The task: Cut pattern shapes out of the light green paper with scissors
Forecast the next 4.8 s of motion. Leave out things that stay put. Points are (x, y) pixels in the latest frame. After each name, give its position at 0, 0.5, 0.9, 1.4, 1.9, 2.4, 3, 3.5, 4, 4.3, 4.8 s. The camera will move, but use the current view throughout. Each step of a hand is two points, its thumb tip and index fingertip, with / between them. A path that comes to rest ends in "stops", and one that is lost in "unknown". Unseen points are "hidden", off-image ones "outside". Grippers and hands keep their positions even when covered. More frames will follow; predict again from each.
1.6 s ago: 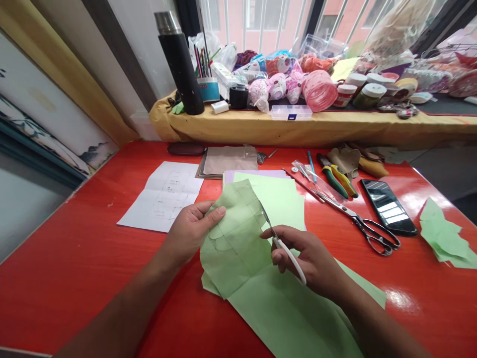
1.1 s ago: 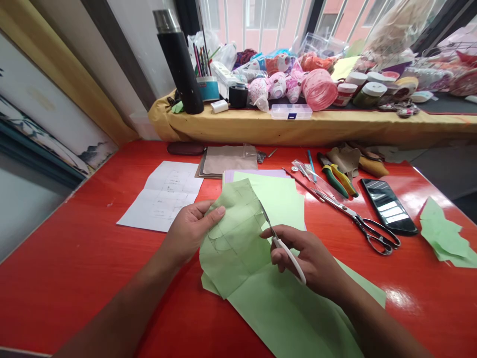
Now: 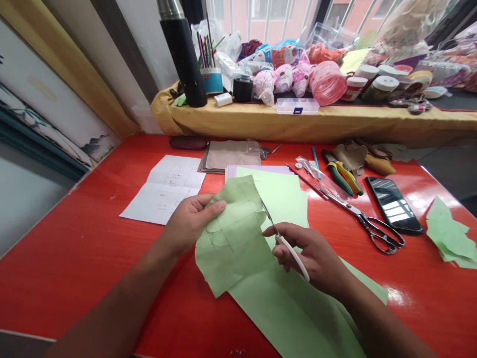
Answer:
light green paper pattern piece: (233, 235) (234, 234) (232, 232) (230, 235) (225, 237) (217, 240) (215, 240) (220, 235) (231, 268) (250, 227) (263, 218)
white-handled scissors: (281, 239) (281, 239) (280, 240) (278, 244) (277, 246) (275, 252) (273, 254) (287, 224) (276, 235) (303, 214) (316, 208)
left hand: (233, 206)/(231, 207) (230, 204)/(233, 205) (229, 203)/(231, 204) (223, 205)/(229, 204) (223, 208)/(226, 210) (219, 204)/(223, 203) (218, 203)/(220, 203) (220, 203)/(220, 208) (245, 224)/(250, 226) (226, 200)/(240, 191) (242, 224)/(244, 218)
right hand: (268, 246)/(264, 239) (268, 246)/(264, 240) (266, 248)/(264, 243) (263, 255)/(262, 248) (263, 258)/(262, 251) (261, 266)/(261, 259) (260, 268)/(259, 259) (277, 225)/(271, 227) (260, 242)/(265, 247) (284, 217)/(287, 226) (298, 207)/(301, 216)

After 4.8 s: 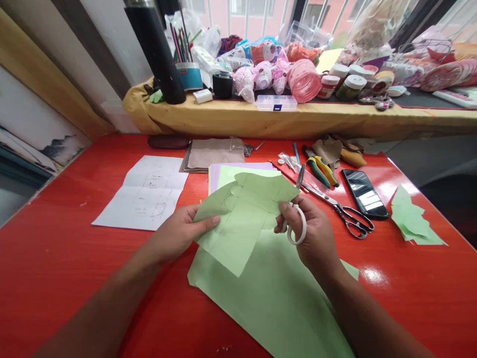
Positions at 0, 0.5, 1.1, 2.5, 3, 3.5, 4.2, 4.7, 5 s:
light green paper pattern piece: (244, 215) (223, 183) (230, 185) (233, 248) (222, 222) (220, 217) (218, 222) (219, 222) (220, 225)
white-handled scissors: (294, 202) (278, 210) (291, 202) (273, 217) (268, 223) (262, 228) stops
left hand: (224, 222)/(226, 216) (205, 192)/(208, 187) (210, 196)/(213, 192) (230, 220)/(236, 223) (212, 198)/(214, 201) (207, 195)/(210, 199) (209, 197)/(210, 200) (209, 199)/(208, 199) (209, 200)/(209, 206)
right hand: (278, 201)/(281, 210) (274, 216)/(261, 213) (282, 204)/(274, 205) (259, 221)/(262, 230) (260, 229)/(256, 230) (256, 236)/(248, 236) (259, 233)/(250, 234) (250, 237)/(250, 233) (249, 237)/(250, 233)

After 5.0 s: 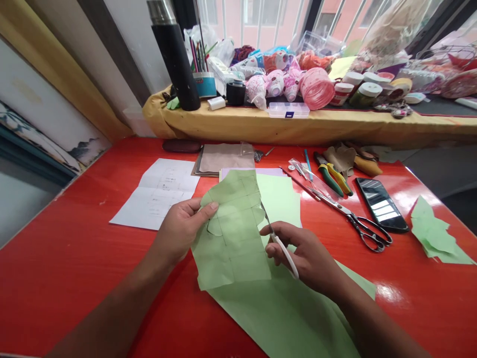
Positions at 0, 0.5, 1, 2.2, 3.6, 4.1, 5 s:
light green paper pattern piece: (233, 230) (231, 230) (234, 237) (217, 239) (214, 238) (214, 238) (212, 242)
left hand: (222, 204)/(221, 210) (223, 204)/(220, 207) (228, 212)/(226, 213) (217, 212)/(216, 211) (217, 208)/(216, 216) stops
right hand: (261, 244)/(261, 239) (262, 243)/(262, 238) (263, 243)/(262, 237) (259, 252)/(259, 249) (258, 255)/(257, 249) (260, 257)/(258, 251) (257, 254)/(258, 250)

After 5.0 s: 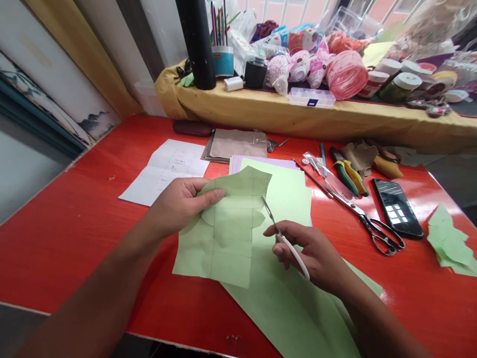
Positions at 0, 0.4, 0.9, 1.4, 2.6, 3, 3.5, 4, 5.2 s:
light green paper pattern piece: (223, 227) (223, 225) (216, 228) (212, 232) (212, 225) (212, 228) (212, 225) (211, 226) (209, 229)
white-handled scissors: (280, 236) (282, 237) (280, 241) (278, 244) (276, 248) (275, 249) (274, 252) stops
left hand: (229, 192)/(226, 200) (228, 191)/(226, 199) (225, 194)/(221, 199) (224, 198)/(217, 206) (220, 195)/(210, 208) (220, 198)/(210, 210) (221, 195)/(208, 208) (221, 195)/(209, 208) (221, 198)/(218, 207)
right hand: (267, 244)/(266, 241) (268, 245)/(266, 242) (267, 252)/(265, 247) (264, 255)/(265, 250) (262, 261)/(263, 256) (260, 262)/(261, 255) (260, 264)/(262, 259) stops

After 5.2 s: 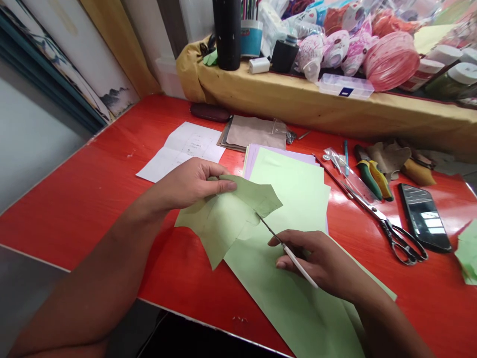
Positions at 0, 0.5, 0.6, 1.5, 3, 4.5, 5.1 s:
light green paper pattern piece: (224, 214) (224, 214) (224, 214) (224, 215) (225, 216) (224, 211) (240, 191)
white-handled scissors: (285, 247) (284, 247) (284, 247) (284, 246) (283, 246) (283, 247) (297, 228)
left hand: (239, 184)/(235, 193) (239, 184)/(234, 193) (239, 185)/(235, 194) (240, 186)/(237, 194) (241, 187)/(236, 196) (238, 179)/(230, 190) (240, 167)/(238, 162)
right hand: (271, 258)/(270, 252) (271, 258)/(270, 251) (271, 259)/(270, 251) (269, 257)/(270, 250) (270, 258)/(270, 251) (270, 259)/(268, 250) (281, 232)/(278, 227)

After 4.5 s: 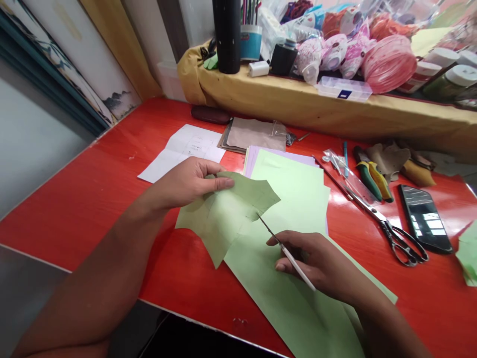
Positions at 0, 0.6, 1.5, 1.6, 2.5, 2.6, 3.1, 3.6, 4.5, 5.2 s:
light green paper pattern piece: (224, 213) (240, 193) (258, 201) (257, 200) (257, 198) (257, 199) (258, 202) (259, 197) (258, 203) (250, 217)
white-handled scissors: (283, 249) (297, 229) (302, 229) (302, 228) (307, 225) (306, 225) (301, 227) (299, 227) (298, 226) (289, 230)
left hand: (238, 181)/(230, 192) (240, 169)/(238, 164) (256, 176)/(253, 173) (254, 176)/(254, 171) (254, 173)/(247, 173) (254, 174)/(247, 174) (260, 180)/(256, 174) (258, 175)/(254, 172) (258, 176)/(251, 181) (254, 182)/(249, 189)
right hand: (270, 260)/(268, 251) (281, 233)/(277, 228) (304, 235)/(279, 231) (304, 234)/(278, 231) (311, 230)/(281, 230) (311, 231)/(281, 231) (303, 237)/(278, 230) (294, 238)/(277, 228) (297, 235)/(277, 227) (284, 239)/(271, 233)

